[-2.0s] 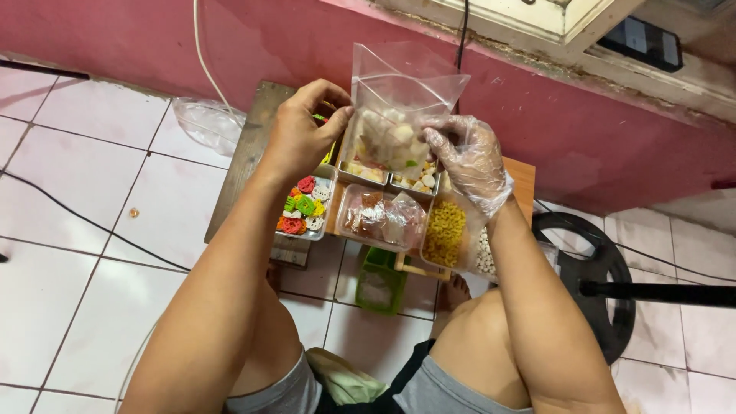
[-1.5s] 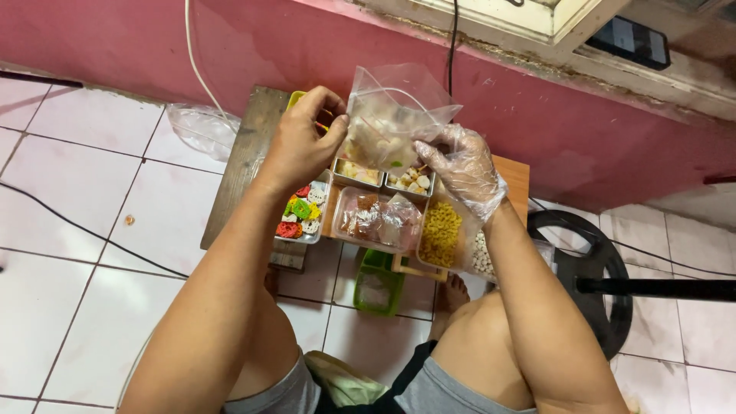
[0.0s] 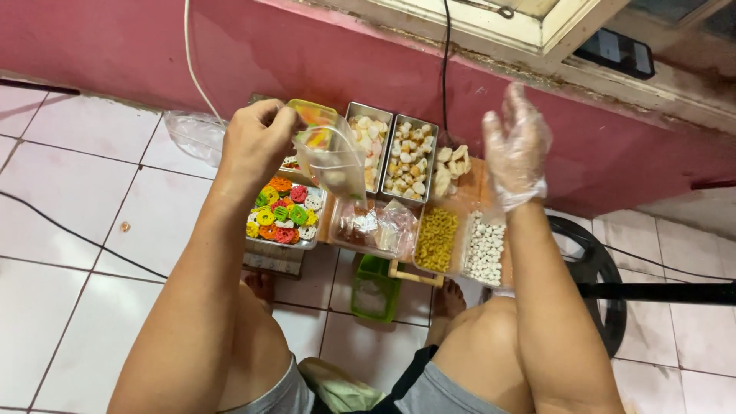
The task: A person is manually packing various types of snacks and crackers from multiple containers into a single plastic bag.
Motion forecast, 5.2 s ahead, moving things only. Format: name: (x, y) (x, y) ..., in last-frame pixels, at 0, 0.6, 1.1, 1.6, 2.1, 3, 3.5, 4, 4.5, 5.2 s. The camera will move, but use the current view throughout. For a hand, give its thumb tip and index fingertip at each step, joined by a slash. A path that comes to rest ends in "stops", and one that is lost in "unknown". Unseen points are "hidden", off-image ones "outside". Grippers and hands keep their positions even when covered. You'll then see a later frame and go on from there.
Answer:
clear zip bag of mixed snacks: (331, 155) (261, 112) (254, 123) (246, 119) (271, 127) (373, 138) (335, 129) (345, 129) (376, 142) (439, 144)
left hand: (295, 118)/(303, 127) (199, 89)/(221, 94) (190, 93)/(210, 100) (180, 92)/(201, 97) (219, 98)/(237, 106) (329, 109)/(341, 102) (294, 98)/(302, 99) (306, 98)/(314, 100) (339, 112)/(346, 115) (380, 149)/(385, 138)
right hand: (488, 115)/(514, 82) (435, 190)/(429, 169) (411, 182)/(409, 164) (397, 181)/(393, 165) (398, 176)/(396, 158) (403, 152)/(404, 147) (472, 147)/(468, 137) (470, 175)/(469, 164) (428, 169)/(426, 145) (446, 150)/(445, 131)

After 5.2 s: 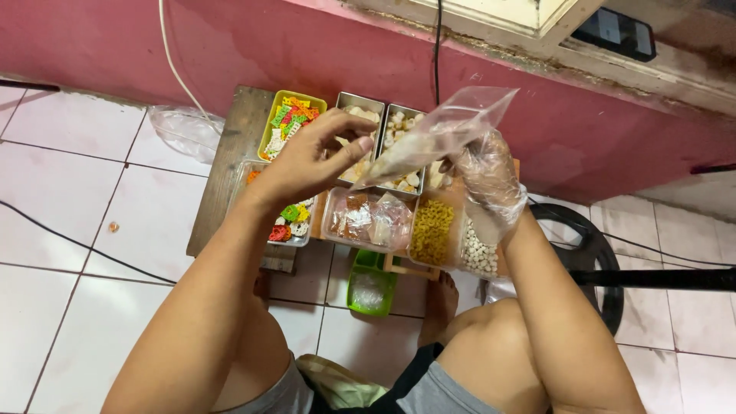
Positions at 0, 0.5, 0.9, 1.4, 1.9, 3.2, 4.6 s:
clear zip bag of mixed snacks: (435, 136) (481, 180) (474, 109) (443, 94) (438, 102) (408, 140) (386, 161)
left hand: (372, 142)/(377, 131) (427, 173)/(432, 166) (398, 139)/(398, 135) (375, 122)/(374, 118) (388, 145)/(386, 136) (362, 142)/(366, 136) (348, 101)/(344, 137)
right hand: (442, 142)/(441, 122) (498, 161)/(448, 136) (493, 126)/(471, 126) (472, 122)/(469, 122) (473, 125)/(479, 118) (434, 162)/(440, 153) (420, 163)/(423, 158)

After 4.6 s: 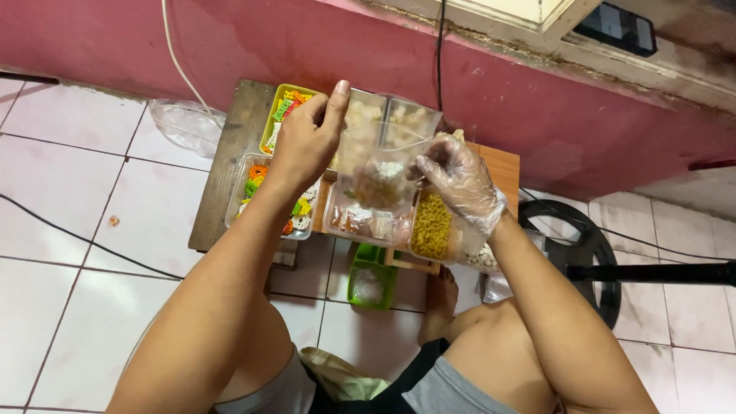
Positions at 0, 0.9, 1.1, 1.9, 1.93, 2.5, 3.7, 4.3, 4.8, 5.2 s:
clear zip bag of mixed snacks: (383, 155) (327, 96) (294, 102) (371, 144) (371, 146) (385, 151) (390, 155) (390, 143) (384, 156) (366, 160)
left hand: (344, 94)/(340, 131) (292, 90)/(293, 83) (251, 85)/(249, 81) (324, 110)/(326, 108) (325, 111)/(328, 109) (342, 120)/(344, 108) (349, 117)/(353, 115) (344, 116)/(349, 106) (346, 114)/(342, 114) (335, 141)/(324, 135)
right hand: (417, 157)/(420, 153) (474, 145)/(471, 139) (478, 157)/(474, 151) (423, 128)/(426, 109) (423, 130)/(426, 113) (437, 135)/(437, 132) (437, 139)/(442, 130) (429, 142)/(437, 132) (419, 150)/(422, 142) (393, 168)/(396, 167)

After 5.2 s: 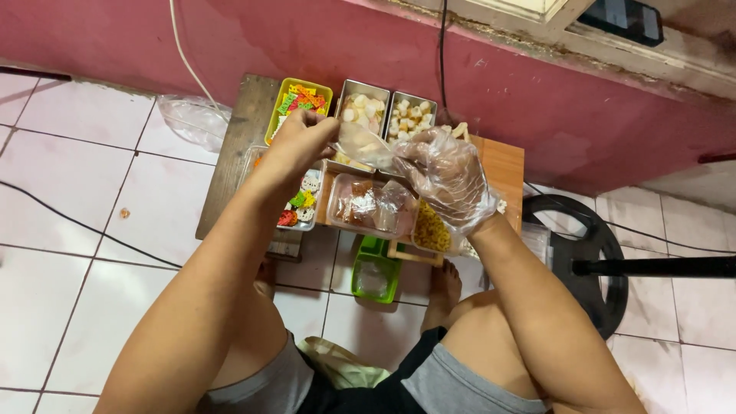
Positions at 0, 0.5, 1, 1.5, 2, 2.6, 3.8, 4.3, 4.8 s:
clear zip bag of mixed snacks: (370, 149) (370, 155) (392, 143) (393, 142) (388, 140) (392, 146) (475, 167) (496, 162) (489, 156)
left hand: (339, 130)/(329, 125) (347, 146)/(337, 139) (342, 88)/(349, 113) (361, 112)/(363, 108) (346, 104)/(350, 102) (350, 104)/(351, 104) (453, 121)/(449, 117) (471, 122)/(469, 115) (464, 119)/(468, 116)
right hand: (397, 156)/(400, 156) (397, 156)/(398, 160) (423, 135)/(431, 131) (443, 129)/(438, 138) (430, 145)/(432, 139) (438, 132)/(438, 127) (534, 149)/(531, 153) (550, 149)/(544, 163) (539, 159)/(538, 147)

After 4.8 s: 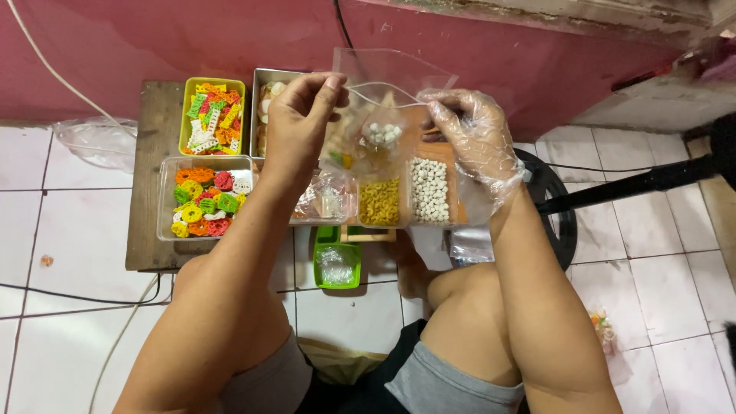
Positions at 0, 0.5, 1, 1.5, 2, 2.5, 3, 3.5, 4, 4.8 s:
clear zip bag of mixed snacks: (379, 121) (270, 153) (189, 135) (203, 123) (209, 130) (240, 137) (261, 154) (274, 151) (266, 160) (273, 160)
small sachet of pale seasoning: hidden hidden hidden (327, 187) (330, 186) (314, 111) (275, 146) (283, 109) (260, 148) (259, 146)
left hand: (337, 86)/(346, 83) (232, 126)/(235, 127) (146, 116)/(140, 126) (161, 106)/(159, 118) (166, 112)/(163, 123) (202, 118)/(200, 129) (242, 121)/(238, 143) (243, 131)/(240, 143) (243, 127)/(238, 143) (249, 133)/(243, 141)
right hand: (431, 112)/(428, 100) (311, 161)/(299, 151) (357, 175)/(356, 170) (331, 210)/(342, 205) (346, 195)/(347, 191) (335, 114)/(338, 98) (300, 130)/(306, 118) (309, 100)/(313, 88) (292, 134)/(281, 122) (288, 142)/(277, 126)

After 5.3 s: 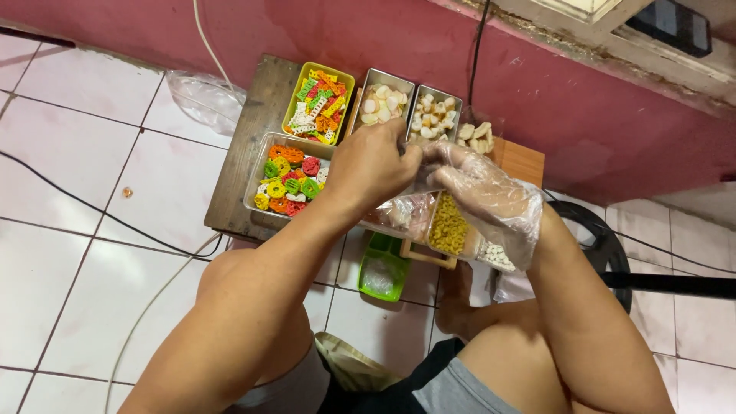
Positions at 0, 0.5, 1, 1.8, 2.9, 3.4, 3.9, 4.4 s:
clear zip bag of mixed snacks: (414, 178) (426, 189) (405, 142) (355, 133) (356, 136) (392, 162) (406, 177) (420, 185)
small sachet of red-brown seasoning: hidden hidden hidden hidden (420, 155) (426, 145) (414, 172) hidden
left hand: (414, 146)/(397, 154) (419, 153)/(406, 156) (386, 119)/(374, 129) (319, 106)/(307, 123) (330, 100)/(314, 121) (386, 126)/(364, 142) (404, 141)/(388, 152) (419, 150)/(401, 161)
right hand: (427, 183)/(404, 164) (442, 163)/(418, 153) (443, 148)/(435, 129) (370, 211)/(379, 210) (440, 154)/(439, 153) (453, 149)/(453, 135) (433, 174)/(418, 156) (430, 206)/(418, 188)

